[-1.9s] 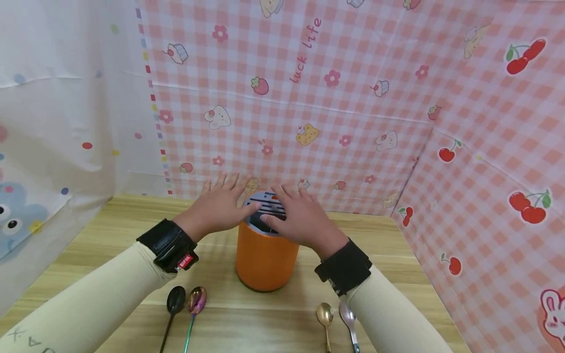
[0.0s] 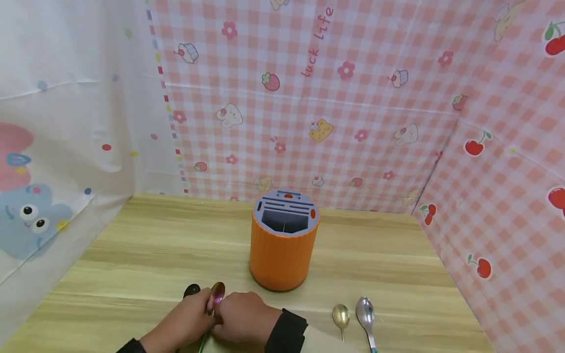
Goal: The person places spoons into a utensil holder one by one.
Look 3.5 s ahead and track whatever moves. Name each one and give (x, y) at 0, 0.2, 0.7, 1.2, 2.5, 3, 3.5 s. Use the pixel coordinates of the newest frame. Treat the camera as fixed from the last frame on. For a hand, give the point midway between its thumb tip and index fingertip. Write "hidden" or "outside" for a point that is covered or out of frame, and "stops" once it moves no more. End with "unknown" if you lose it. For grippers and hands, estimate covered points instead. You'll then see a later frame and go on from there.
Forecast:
iridescent purple spoon: (216, 298) (217, 284) (232, 235) (269, 196) (304, 199) (315, 192) (320, 195)
left hand: (217, 306) (216, 295) (232, 250) (266, 221) (300, 214) (298, 218) (277, 223)
right hand: (223, 321) (220, 310) (231, 260) (266, 227) (297, 219) (304, 216) (301, 220)

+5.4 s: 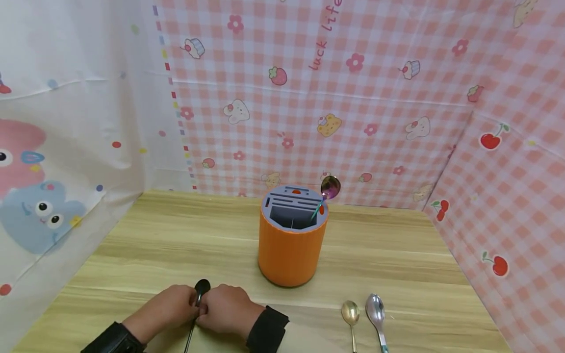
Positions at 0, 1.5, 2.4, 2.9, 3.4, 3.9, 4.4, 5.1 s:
black spoon: (201, 291) (206, 272) (238, 240) (260, 218) (280, 197) (307, 170) (319, 162) (311, 188)
right hand: (208, 313) (216, 296) (238, 259) (257, 240) (275, 222) (298, 198) (311, 185) (308, 207)

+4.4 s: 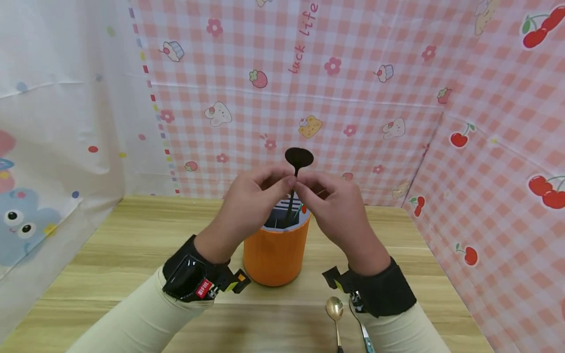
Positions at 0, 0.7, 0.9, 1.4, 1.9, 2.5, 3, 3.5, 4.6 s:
black spoon: (298, 162) (292, 187) (292, 193) (298, 208) (304, 215) stops
left hand: (295, 180) (291, 201) (292, 207) (295, 217) (293, 206) (330, 285) (328, 314) (330, 325) (325, 317)
right hand: (291, 185) (290, 207) (291, 211) (295, 217) (306, 224) (320, 277) (331, 310) (336, 326) (335, 321)

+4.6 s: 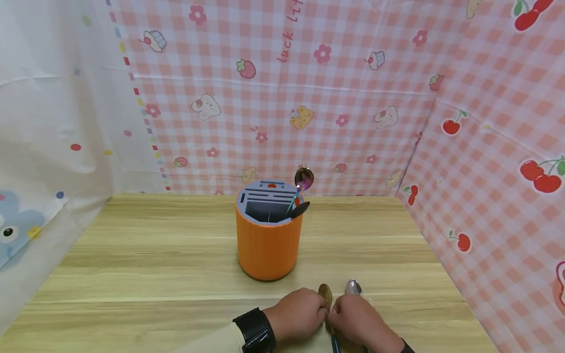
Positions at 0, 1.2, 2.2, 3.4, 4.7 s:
gold spoon with dark handle: (327, 299) (296, 245) (264, 160) (253, 207) (272, 220)
left hand: (321, 309) (292, 249) (265, 177) (248, 212) (283, 258)
right hand: (331, 313) (290, 250) (262, 178) (250, 211) (281, 256)

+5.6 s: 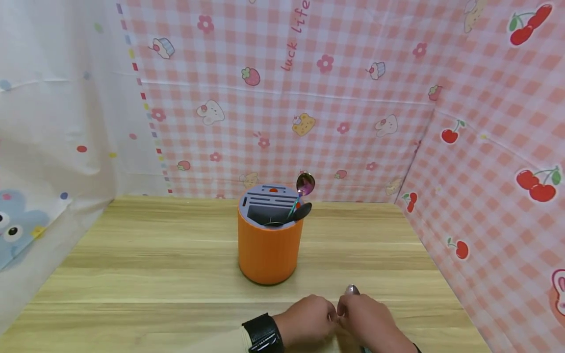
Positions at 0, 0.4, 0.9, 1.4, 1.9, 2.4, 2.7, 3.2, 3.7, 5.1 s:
silver spoon with green handle: (352, 291) (355, 305) (353, 305) (345, 294) (332, 262) (312, 226) (299, 196) (273, 152) (262, 162) (275, 189)
left hand: (331, 322) (343, 332) (345, 329) (343, 313) (330, 280) (308, 249) (296, 223) (269, 180) (258, 180) (253, 205)
right hand: (334, 310) (354, 324) (355, 326) (349, 317) (331, 286) (309, 250) (296, 224) (271, 180) (260, 181) (260, 209)

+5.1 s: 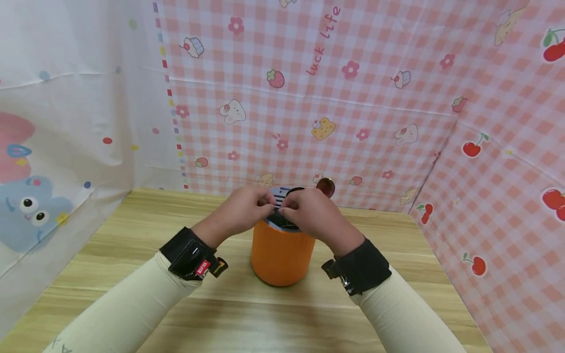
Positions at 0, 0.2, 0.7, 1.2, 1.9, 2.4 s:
orange utensil holder: (282, 243) (282, 243) (282, 243) (282, 243) (287, 240) (322, 235)
left hand: (273, 206) (273, 205) (256, 194) (253, 218) (265, 226) (294, 224)
right hand: (280, 211) (282, 211) (326, 191) (324, 227) (308, 235) (338, 232)

